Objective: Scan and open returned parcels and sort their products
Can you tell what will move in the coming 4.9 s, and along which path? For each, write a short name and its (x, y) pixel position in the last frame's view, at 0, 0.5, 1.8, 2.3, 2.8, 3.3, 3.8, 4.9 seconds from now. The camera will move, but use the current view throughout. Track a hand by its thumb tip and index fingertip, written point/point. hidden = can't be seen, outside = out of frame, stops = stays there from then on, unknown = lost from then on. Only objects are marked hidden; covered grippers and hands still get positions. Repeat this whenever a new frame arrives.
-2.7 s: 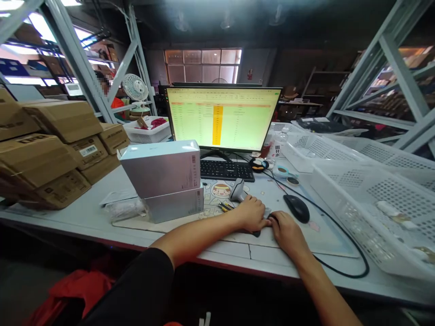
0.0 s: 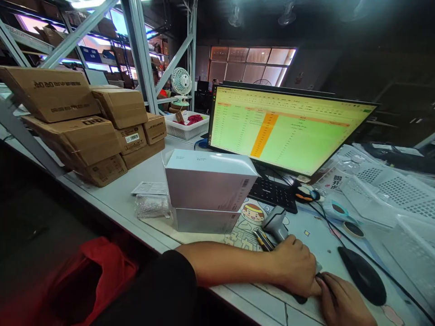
grey barcode scanner: (277, 225) (277, 225) (274, 224) (274, 223) (296, 225) (302, 252) (302, 253) (309, 264)
right hand: (316, 283)/(315, 279) (314, 280)/(311, 276) (271, 238)/(278, 234) (268, 238)/(278, 233) (289, 245)/(299, 244) (307, 303)/(303, 267) (308, 295)/(304, 270) (332, 317)/(318, 283)

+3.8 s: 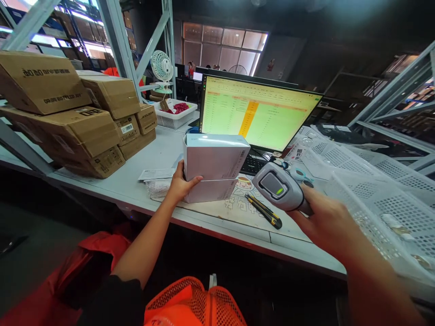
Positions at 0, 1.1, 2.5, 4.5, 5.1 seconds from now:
white product box: (214, 168) (215, 170) (245, 253) hidden hidden
grey barcode scanner: (282, 189) (287, 190) (291, 206) stops
left hand: (202, 176)/(190, 162) (203, 179)/(193, 165) (226, 267)/(222, 227) (256, 295)/(259, 283) (247, 188)/(248, 189)
right hand: (286, 204)/(283, 195) (297, 204)/(291, 193) (293, 303)/(294, 263) unknown

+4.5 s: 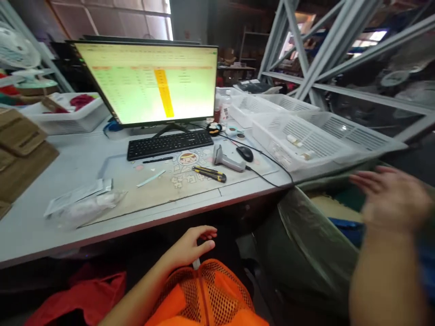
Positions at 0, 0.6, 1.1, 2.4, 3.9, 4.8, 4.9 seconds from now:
clear bubble wrap bag: (90, 209) (90, 209) (90, 209) (90, 209) (82, 178) (81, 186) (81, 186)
left hand: (215, 243)/(219, 232) (184, 161)/(187, 161) (208, 138)/(209, 136) (206, 132)/(205, 129) (90, 179)/(74, 179) (161, 148)/(154, 143) (161, 150)/(153, 144)

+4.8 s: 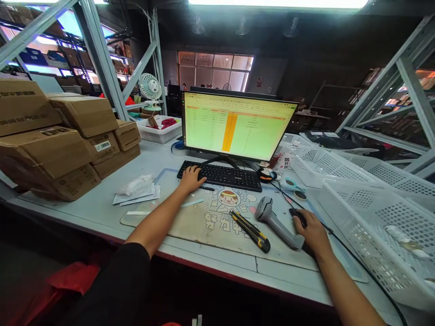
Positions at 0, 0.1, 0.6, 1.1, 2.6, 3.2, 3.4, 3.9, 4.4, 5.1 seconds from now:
left hand: (205, 177)/(201, 169) (204, 179)/(200, 170) (203, 181)/(198, 171) (202, 181)/(196, 172) (202, 181)/(200, 173) (203, 181)/(200, 173) (202, 181)/(200, 173) (202, 181)/(200, 173) (241, 190)/(240, 180) (242, 191)/(239, 182)

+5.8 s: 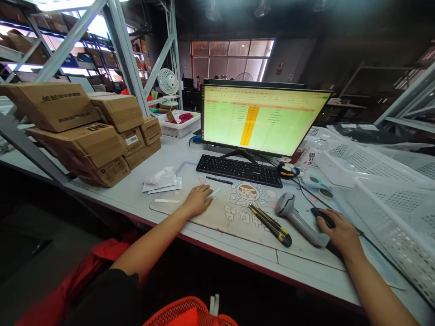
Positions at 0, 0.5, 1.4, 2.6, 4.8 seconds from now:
white tear strip: (167, 201) (167, 201) (167, 201) (173, 191) (182, 189)
left hand: (211, 197)/(213, 190) (210, 197)/(214, 197) (209, 194)/(213, 193) (166, 194)/(169, 194) (176, 192)/(172, 193)
right hand: (317, 216)/(317, 211) (317, 217)/(320, 211) (317, 204)/(322, 195) (209, 204)/(214, 197) (200, 200)/(201, 193)

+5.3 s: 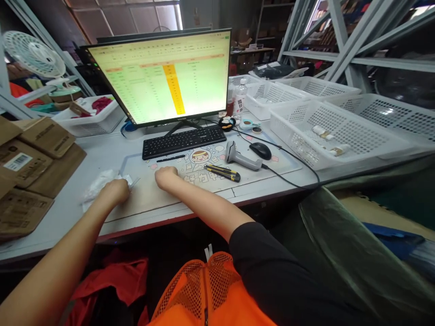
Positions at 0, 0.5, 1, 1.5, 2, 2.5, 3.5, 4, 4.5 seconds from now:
pale blue tear strip: hidden (159, 174) (160, 176) (160, 177) (178, 161) (397, 210) hidden hidden hidden
left hand: (131, 190)/(127, 192) (125, 197)/(124, 196) (127, 194)/(123, 197) (125, 192)/(124, 193) (123, 192)/(121, 195) (214, 176)/(208, 176) (254, 197)/(257, 192) (79, 191)/(72, 184) (107, 192)/(89, 181)
right hand: (162, 180)/(159, 178) (167, 185)/(164, 175) (166, 184)/(168, 175) (168, 181)/(170, 179) (183, 172)/(186, 175) (416, 223)/(409, 226) unknown

